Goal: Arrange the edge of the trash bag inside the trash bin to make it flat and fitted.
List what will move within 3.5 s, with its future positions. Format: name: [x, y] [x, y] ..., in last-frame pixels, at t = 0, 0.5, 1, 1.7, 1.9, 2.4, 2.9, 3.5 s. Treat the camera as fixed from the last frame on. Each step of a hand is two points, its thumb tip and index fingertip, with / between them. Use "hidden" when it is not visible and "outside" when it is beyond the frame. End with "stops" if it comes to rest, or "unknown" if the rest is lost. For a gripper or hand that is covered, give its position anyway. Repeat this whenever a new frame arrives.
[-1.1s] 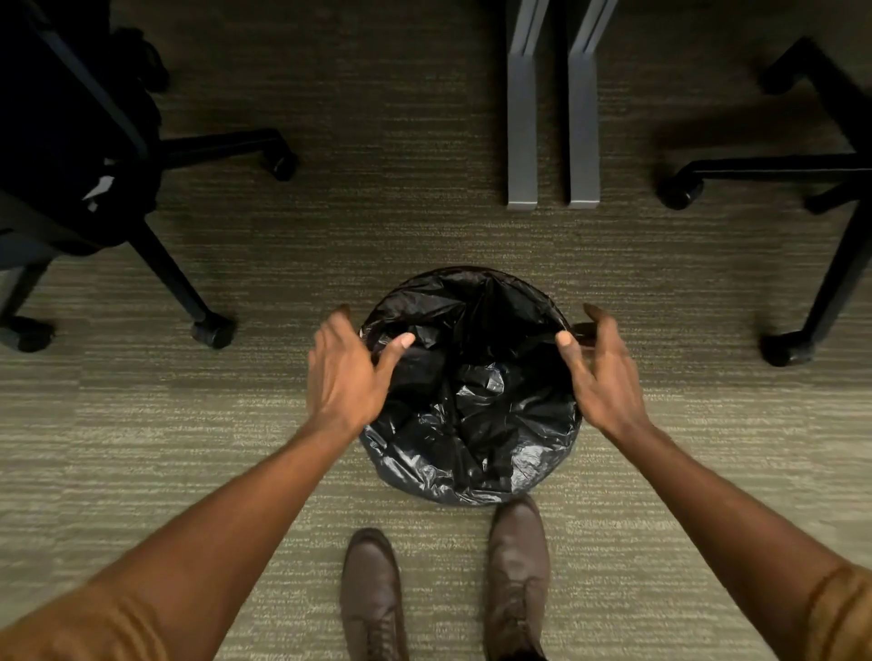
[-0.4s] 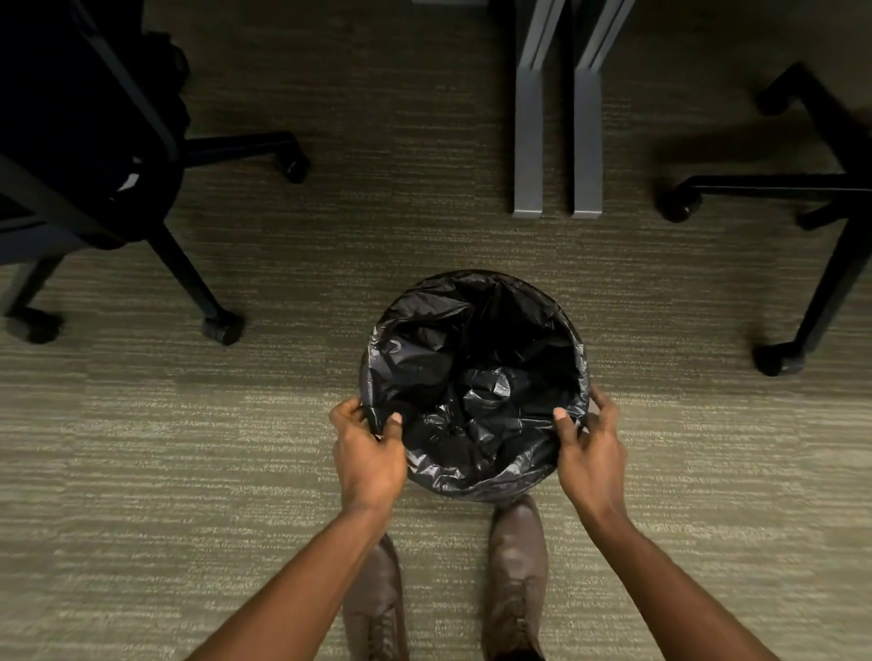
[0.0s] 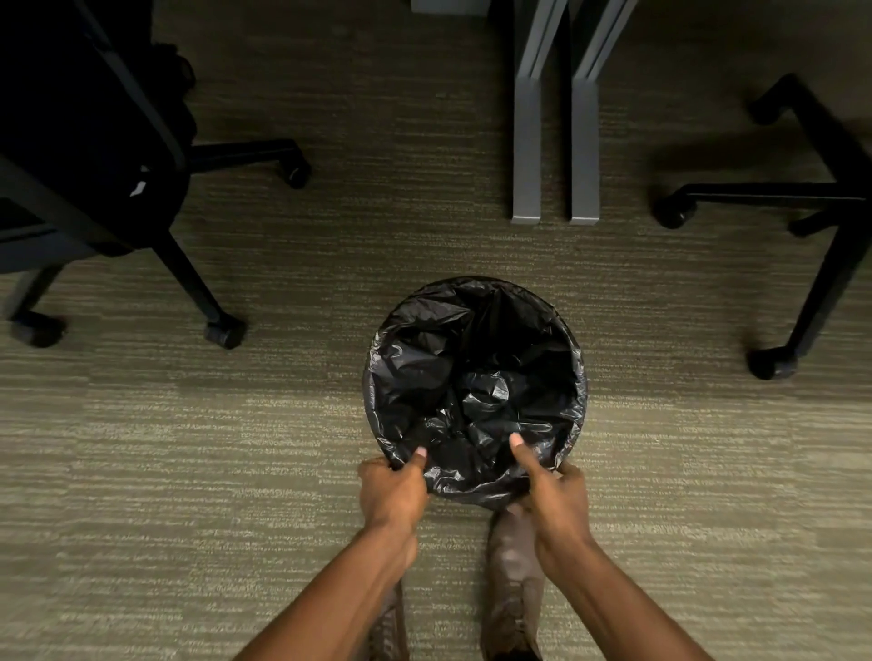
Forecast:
round trash bin lined with black bag: [476, 390] [475, 388] [475, 387] [476, 388] [474, 383] [458, 254] [468, 182] [483, 192]
left hand: [422, 450]/[404, 463] [422, 456]/[410, 447] [344, 366]/[406, 385] [393, 422]/[378, 410] [390, 419]/[379, 406] [376, 296]/[364, 302] [398, 217]/[387, 225] [420, 219]/[405, 223]
right hand: [508, 442]/[531, 455] [507, 457]/[540, 442] [521, 467]/[532, 437] [532, 451]/[576, 438] [530, 455]/[560, 436] [528, 309]/[555, 295] [533, 227]/[557, 212] [550, 228]/[568, 211]

